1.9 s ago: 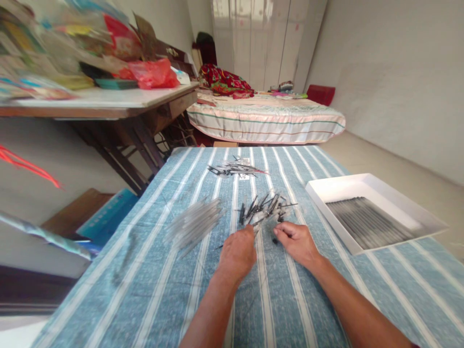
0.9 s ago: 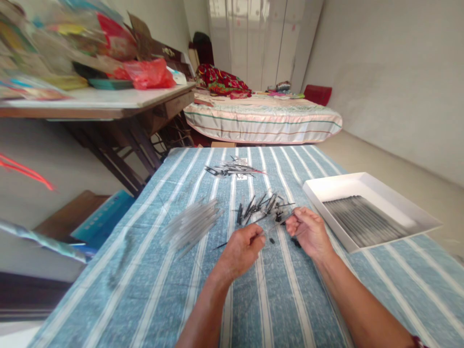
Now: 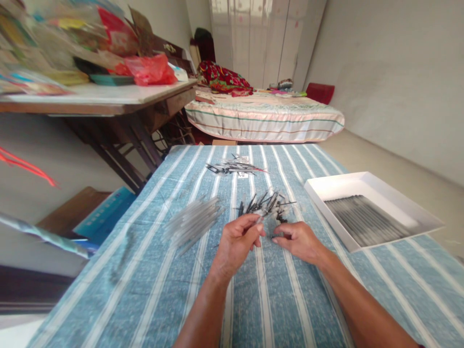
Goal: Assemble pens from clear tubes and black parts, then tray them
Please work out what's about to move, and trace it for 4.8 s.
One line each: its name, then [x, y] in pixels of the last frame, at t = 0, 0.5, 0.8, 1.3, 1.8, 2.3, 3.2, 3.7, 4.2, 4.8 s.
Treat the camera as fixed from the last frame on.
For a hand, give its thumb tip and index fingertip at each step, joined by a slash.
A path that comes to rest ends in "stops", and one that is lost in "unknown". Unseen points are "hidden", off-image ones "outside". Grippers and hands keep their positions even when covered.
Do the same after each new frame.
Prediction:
clear pen tube: [255, 223] [263, 232] [264, 233] [262, 235] [263, 238] [266, 241] [266, 241] [266, 242] [267, 242] [261, 235]
black pen tip: [274, 237] [277, 225] [274, 227] [271, 229] [271, 235] [273, 239] [273, 239] [273, 241] hidden hidden
left hand: [263, 227]/[265, 222] [270, 236]/[272, 235] [273, 237]/[275, 240] [272, 239]/[276, 247] [269, 242]/[270, 252] [269, 245]/[270, 252] [269, 246]/[271, 253] [271, 246]/[271, 253] [271, 245]/[271, 254] [265, 239]/[264, 242]
right hand: [274, 240]/[276, 242] [280, 225]/[279, 224] [278, 228]/[277, 225] [275, 230]/[273, 228] [274, 239]/[271, 237] [272, 234]/[277, 246] [273, 232]/[278, 246] [272, 234]/[278, 247] [272, 237]/[277, 245] [289, 215]/[292, 228]

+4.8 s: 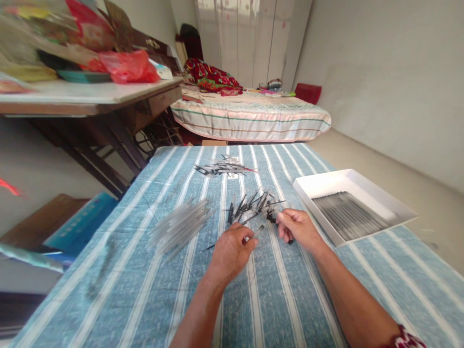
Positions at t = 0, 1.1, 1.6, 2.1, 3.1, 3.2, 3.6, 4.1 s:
clear pen tube: [250, 237] [235, 229] [236, 226] [237, 225] [239, 227] [239, 227] [239, 224] [247, 225]
black pen tip: hidden [217, 209] [212, 212] [205, 217] [210, 219] [210, 219] [212, 223] [222, 218]
left hand: [255, 241]/[254, 244] [237, 217]/[233, 223] [232, 217]/[230, 220] [228, 216]/[224, 220] [234, 218]/[230, 221] [235, 218]/[231, 221] [237, 220]/[233, 222] [246, 218]/[241, 222]
right hand: [278, 215]/[281, 228] [290, 234]/[287, 231] [270, 235]/[272, 231] [266, 234]/[272, 230] [261, 236]/[265, 232] [261, 236]/[265, 232] [262, 230]/[265, 228] [258, 233]/[258, 235]

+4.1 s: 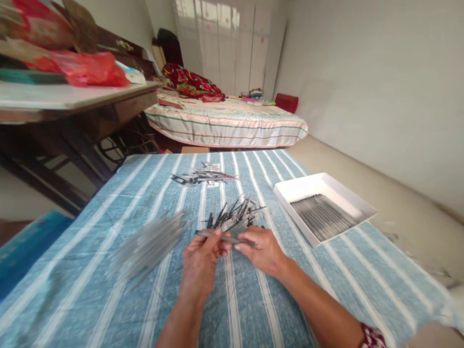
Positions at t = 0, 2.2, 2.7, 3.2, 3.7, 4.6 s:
left hand: [224, 231]/[220, 236] [171, 245]/[174, 245] [175, 256]/[178, 258] [208, 246]/[209, 249] [217, 249]/[217, 249] [206, 256]/[210, 256]
right hand: [238, 246]/[238, 248] [341, 202]/[348, 208] [257, 229]/[258, 236] [260, 233]/[260, 237] [260, 237]/[260, 240] [258, 238]/[257, 240]

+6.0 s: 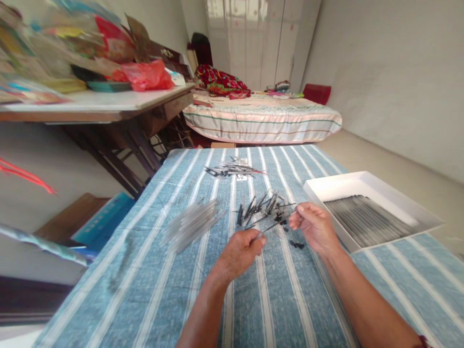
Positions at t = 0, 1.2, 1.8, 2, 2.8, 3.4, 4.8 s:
clear pen tube: [257, 237] [257, 224] [261, 236] [264, 237] [262, 244] [264, 246] [266, 245]
black pen tip: hidden [283, 226] [275, 232] [275, 232] [271, 241] [273, 242] hidden
left hand: [264, 239]/[260, 254] [260, 231]/[265, 239] [268, 241]/[276, 240] [270, 243]/[279, 244] [269, 250]/[274, 258] [266, 250]/[270, 261] [267, 252]/[270, 259]
right hand: [298, 208]/[297, 212] [287, 230]/[286, 233] [278, 236]/[278, 232] [278, 236]/[277, 232] [274, 245]/[274, 243] [273, 246]/[273, 243] [270, 237]/[279, 252]

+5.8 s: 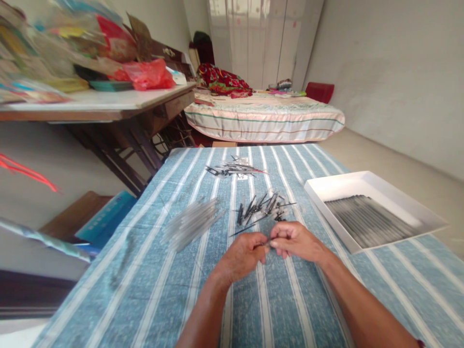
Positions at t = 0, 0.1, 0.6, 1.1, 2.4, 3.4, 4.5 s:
clear pen tube: [264, 244] [265, 244] [264, 243] [267, 242] [246, 230] [248, 226] [346, 194]
black pen tip: [272, 240] [273, 240] hidden hidden [223, 209] [222, 211] [325, 197]
left hand: [268, 250]/[270, 257] [268, 250]/[271, 256] [268, 248]/[267, 253] [267, 247]/[267, 254] [240, 215]/[238, 216] [241, 216]/[239, 218] [242, 213]/[238, 211]
right hand: [270, 239]/[276, 247] [270, 235]/[277, 246] [270, 238]/[275, 245] [270, 235]/[278, 245] [268, 251]/[274, 255] [266, 239]/[266, 245] [353, 198]/[347, 202]

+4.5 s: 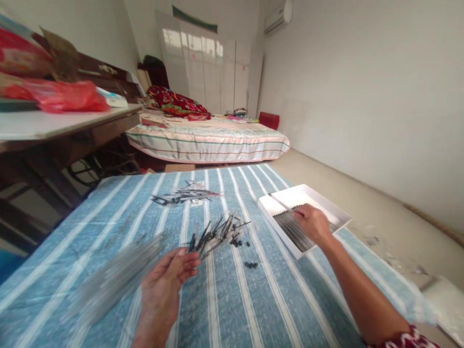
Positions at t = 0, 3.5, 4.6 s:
left hand: [190, 252]/[187, 250] [175, 301]/[167, 273] unknown
right hand: [293, 213]/[291, 218] [232, 303]/[232, 292] [229, 302]/[231, 294]

